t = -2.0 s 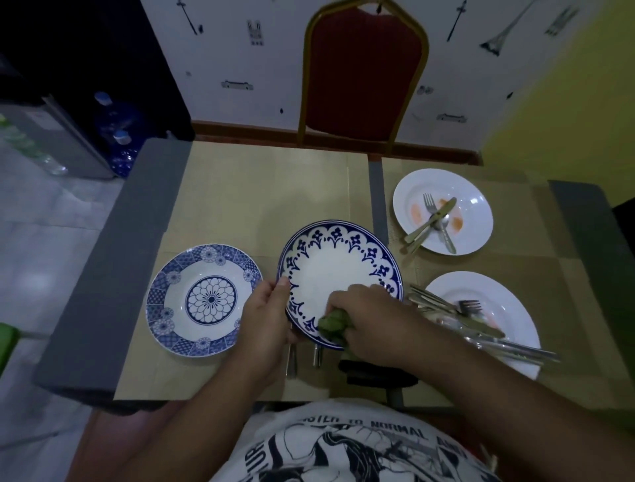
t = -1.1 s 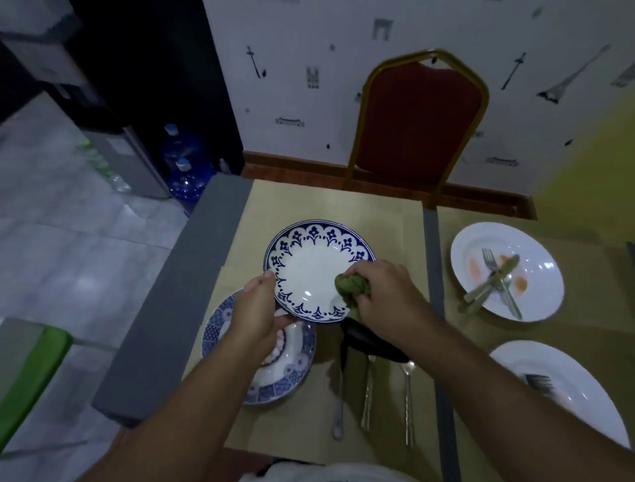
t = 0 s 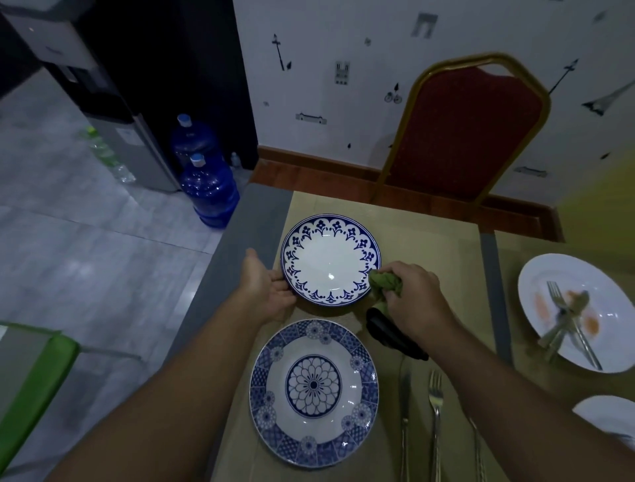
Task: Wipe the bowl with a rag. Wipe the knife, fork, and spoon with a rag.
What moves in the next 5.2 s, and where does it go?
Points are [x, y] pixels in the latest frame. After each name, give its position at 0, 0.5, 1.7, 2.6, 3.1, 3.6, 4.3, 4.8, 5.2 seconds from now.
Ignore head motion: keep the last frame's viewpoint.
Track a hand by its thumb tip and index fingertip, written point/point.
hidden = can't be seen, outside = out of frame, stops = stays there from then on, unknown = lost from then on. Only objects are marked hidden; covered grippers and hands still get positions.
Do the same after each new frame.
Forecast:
green and black rag: [383, 290] [471, 357] outside outside outside outside outside outside outside
silver table knife: outside outside [629, 470] outside outside outside outside [627, 481] [593, 449]
left hand: [257, 248]/[292, 279] [338, 296]/[376, 326] [607, 454]/[602, 447] outside outside outside outside outside [596, 465]/[596, 467]
right hand: [389, 291]/[374, 273] [481, 359]/[465, 337] outside outside outside outside outside outside outside

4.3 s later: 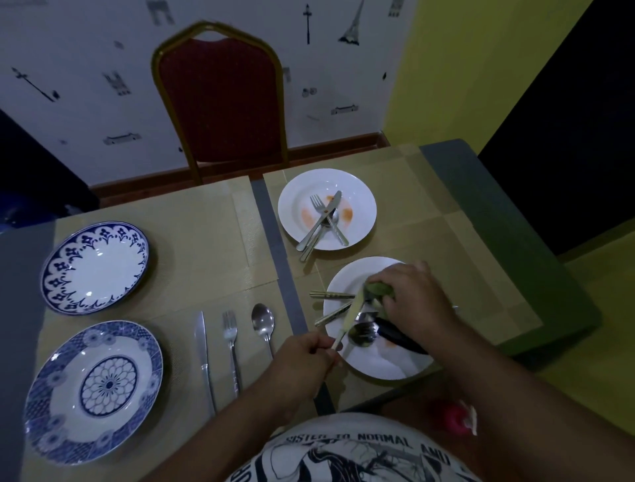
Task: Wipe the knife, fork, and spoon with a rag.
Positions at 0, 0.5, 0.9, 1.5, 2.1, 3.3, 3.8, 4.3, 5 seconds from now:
green and black rag: [378, 296] [373, 314] [346, 312] [307, 316] [273, 327] [231, 281] [251, 285] [358, 313] [413, 333]
silver table knife: [346, 328] [314, 317] [291, 307] [251, 333] [219, 336] [191, 262] stops
silver fork: [336, 313] [336, 313] [336, 313] [336, 313] [336, 313] [336, 313] [336, 313] [336, 313] [361, 309]
left hand: [329, 351]/[344, 353] [320, 327]/[325, 334] [296, 317]/[303, 318] [244, 319]/[229, 312] [217, 326]/[218, 314] [206, 299]/[196, 264] [211, 297]/[203, 264] [313, 320]/[312, 287] [351, 317]/[351, 307]
right hand: [390, 295]/[369, 284] [380, 309]/[360, 296] [352, 308]/[332, 293] [314, 312]/[290, 297] [278, 323]/[254, 312] [234, 279]/[216, 270] [258, 284]/[236, 272] [366, 309]/[345, 294] [418, 334]/[401, 317]

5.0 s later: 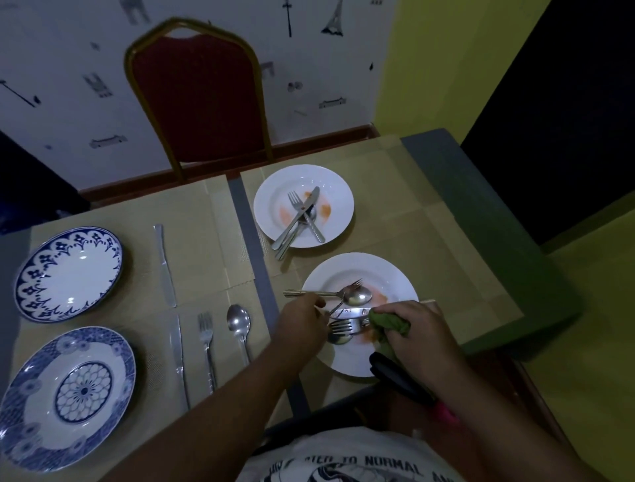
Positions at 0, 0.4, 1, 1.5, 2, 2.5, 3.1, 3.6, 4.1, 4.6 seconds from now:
green and black rag: [385, 330] [357, 329] [355, 312] [371, 287] [343, 305] [330, 304] [283, 306] [261, 300] [217, 257] [218, 262]
silver fork: [334, 307] [335, 339] [320, 322] [314, 320] [314, 329] [265, 319] [224, 302] [217, 298] [187, 262] [189, 259]
left hand: [325, 315]/[326, 305] [329, 342]/[345, 339] [319, 331]/[331, 332] [309, 325]/[325, 327] [310, 336]/[324, 334] [274, 307]/[278, 312] [237, 307]/[219, 284] [222, 298]/[223, 294] [190, 258]/[190, 255] [200, 291]/[199, 257]
right hand: [391, 330]/[373, 315] [365, 331]/[344, 313] [364, 313]/[343, 294] [381, 286]/[360, 275] [351, 305]/[334, 290] [337, 301]/[318, 287] [292, 303]/[268, 291] [263, 295]/[242, 288] [221, 251]/[204, 242] [220, 258]/[206, 248]

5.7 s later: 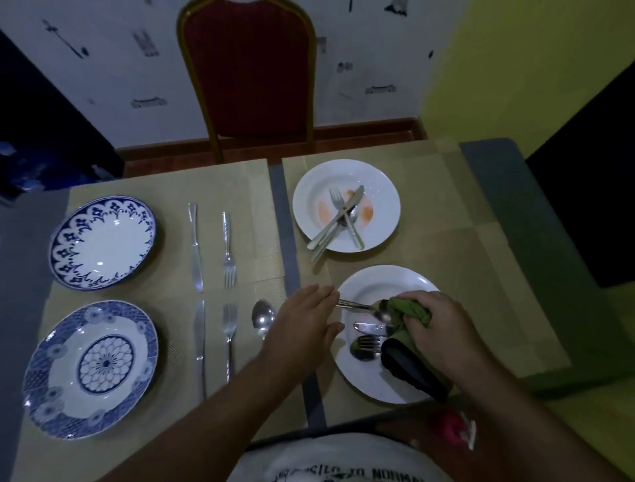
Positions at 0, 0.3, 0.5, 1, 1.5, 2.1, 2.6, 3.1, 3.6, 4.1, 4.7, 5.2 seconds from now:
green and black rag: [402, 320] [427, 327] [433, 331] [428, 332] [401, 315] [407, 323] [410, 319] [413, 316] [370, 314] [333, 318] [313, 327] [288, 295]
silver spoon: [359, 306] [368, 308] [368, 314] [369, 320] [365, 340] [360, 336] [358, 336] [361, 362] [316, 295] [284, 337] [263, 317] [257, 272]
left hand: [339, 328]/[338, 296] [358, 309]/[356, 297] [356, 306]/[354, 295] [365, 327]/[360, 326] [351, 342]/[370, 353] [364, 341]/[368, 335] [347, 331]/[361, 339] [365, 366]/[373, 363] [315, 294]/[323, 298] [299, 312]/[285, 322] [268, 312]/[275, 315] [254, 274]/[258, 269]
right hand: [411, 318]/[394, 302] [437, 328]/[420, 310] [440, 333]/[426, 314] [435, 335]/[424, 314] [408, 318]/[396, 303] [420, 327]/[397, 305] [423, 318]/[399, 302] [429, 319]/[407, 314] [380, 314]/[356, 293] [343, 316]/[319, 294] [323, 323]/[297, 303] [295, 291]/[273, 277]

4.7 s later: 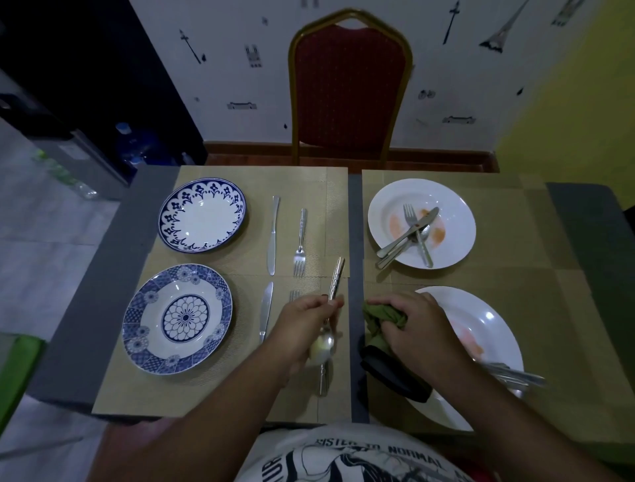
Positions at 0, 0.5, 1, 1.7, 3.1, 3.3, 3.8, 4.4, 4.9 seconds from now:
green and black rag: [378, 326] [358, 292] [358, 269] [377, 288] [528, 359] [540, 356] [577, 356] [496, 355] [508, 342]
silver spoon: [329, 308] [327, 267] [332, 243] [328, 240] stops
silver table knife: [501, 370] [501, 370] [501, 370] [501, 370] [501, 370] [501, 370] [599, 355] [495, 337] [476, 358]
left hand: [338, 303]/[341, 308] [326, 267]/[329, 263] [324, 241]/[322, 232] [336, 267]/[336, 238] [487, 390]/[476, 359] [496, 375]/[496, 365] [512, 340]/[503, 337] [426, 319]/[426, 320] [410, 363]/[411, 361]
right hand: [388, 324]/[367, 300] [365, 290]/[346, 272] [366, 268]/[351, 248] [387, 290]/[371, 268] [541, 358]/[510, 347] [553, 356]/[523, 345] [586, 351]/[554, 336] [509, 354]/[476, 335] [522, 345]/[494, 320]

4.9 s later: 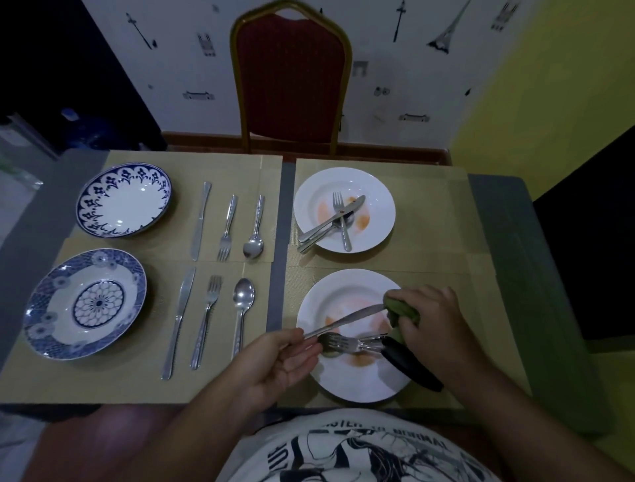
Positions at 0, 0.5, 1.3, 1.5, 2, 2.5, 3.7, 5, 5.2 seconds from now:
green and black rag: [398, 316] [385, 312] [387, 302] [348, 341] [428, 303] [514, 325] [508, 340] [468, 338] [445, 328]
silver table knife: [335, 324] [336, 331] [327, 332] [327, 340] [379, 329] [479, 332] [467, 327] [457, 341] [457, 341]
left hand: [307, 339]/[313, 337] [318, 348]/[340, 348] [321, 366]/[328, 353] [325, 363]/[333, 353] [376, 349]/[380, 344] [468, 344]/[471, 342] [459, 345]/[455, 342] [421, 368]/[406, 340] [391, 357]/[387, 334]
right hand: [410, 319]/[387, 296] [396, 316]/[374, 290] [401, 308]/[378, 285] [358, 337]/[334, 320] [439, 304]/[418, 280] [523, 325]/[504, 300] [513, 340]/[492, 321] [476, 337]/[451, 322] [458, 326]/[433, 317]

